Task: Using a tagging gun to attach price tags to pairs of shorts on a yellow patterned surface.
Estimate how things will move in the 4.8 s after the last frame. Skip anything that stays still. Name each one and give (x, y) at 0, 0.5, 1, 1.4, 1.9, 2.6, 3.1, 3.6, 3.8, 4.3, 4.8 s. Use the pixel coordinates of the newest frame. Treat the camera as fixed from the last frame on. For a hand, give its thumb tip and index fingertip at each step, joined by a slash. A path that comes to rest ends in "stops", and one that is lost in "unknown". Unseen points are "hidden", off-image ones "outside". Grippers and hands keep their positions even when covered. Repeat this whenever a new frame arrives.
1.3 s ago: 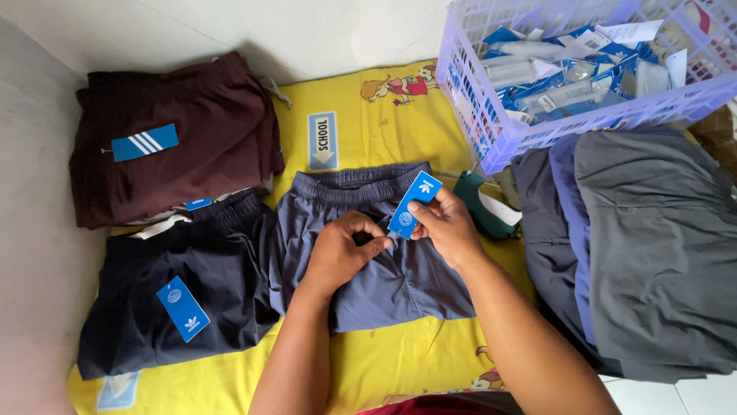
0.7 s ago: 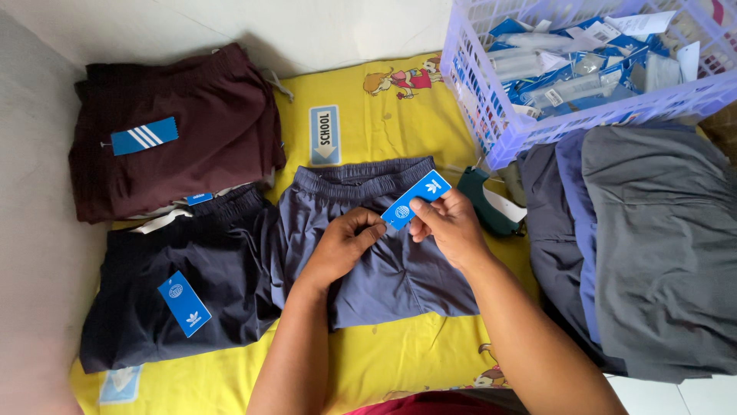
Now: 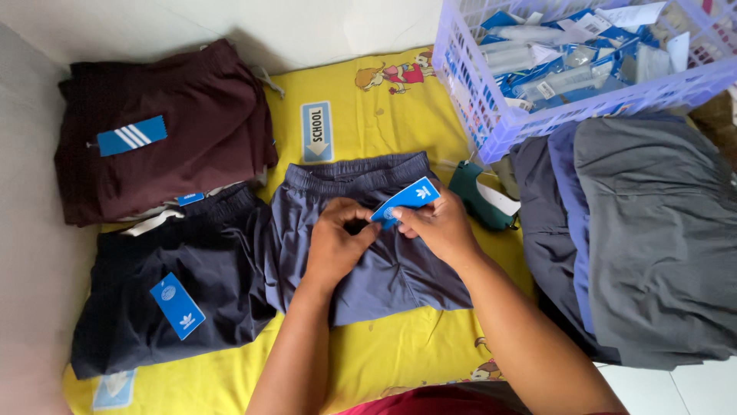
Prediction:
blue Adidas hang tag: (405, 202) (406, 202) (409, 201) (410, 201) (408, 202) (410, 209) (416, 206) (418, 208) (412, 204) (409, 219) (410, 220)
green tagging gun: (480, 195) (465, 187) (456, 245) (435, 229) (406, 253) (404, 252) (407, 250) (411, 251) (408, 249) (469, 225) (465, 192)
left hand: (379, 228)/(374, 220) (368, 223)/(368, 215) (373, 224)/(375, 217) (379, 223)/(378, 213) (377, 223)/(375, 213) (375, 226)/(376, 220) (378, 232)/(387, 218) (381, 234)/(391, 219) (385, 238)/(389, 220) (375, 229)/(380, 215) (309, 214)/(269, 192)
right hand: (396, 213)/(411, 200) (467, 214)/(479, 177) (443, 257)/(438, 225) (424, 248)/(415, 226) (409, 250)/(401, 226) (413, 246)/(401, 222) (411, 244)/(404, 225) (409, 250)/(414, 230) (411, 247)/(409, 227) (466, 236)/(471, 205) (472, 219)/(485, 178)

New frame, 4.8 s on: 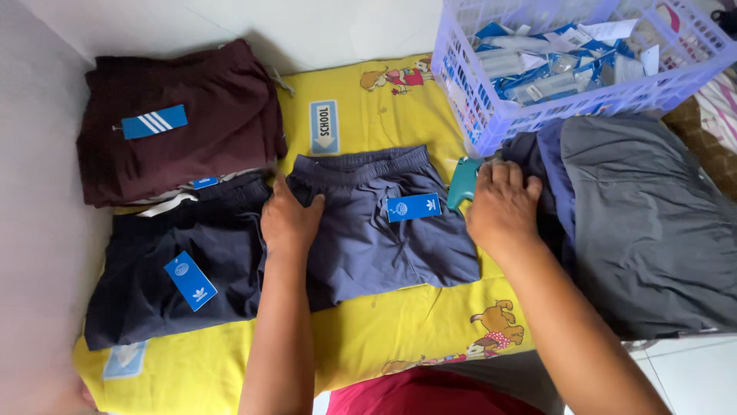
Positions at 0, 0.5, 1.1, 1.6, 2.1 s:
blue Adidas hang tag: (413, 207) (419, 209) (381, 244) (211, 239) (201, 251)
green tagging gun: (465, 182) (480, 195) stops
slate blue shorts: (378, 227) (368, 228) (300, 243) (108, 225) (164, 262)
left hand: (319, 199)/(282, 177) (326, 191)/(321, 182) (235, 223)/(211, 195) (7, 209)/outside (89, 226)/(31, 188)
right hand: (472, 207)/(484, 169) (395, 177)/(421, 141) (352, 190)/(347, 175) (192, 161)/(198, 147) (189, 213)/(186, 163)

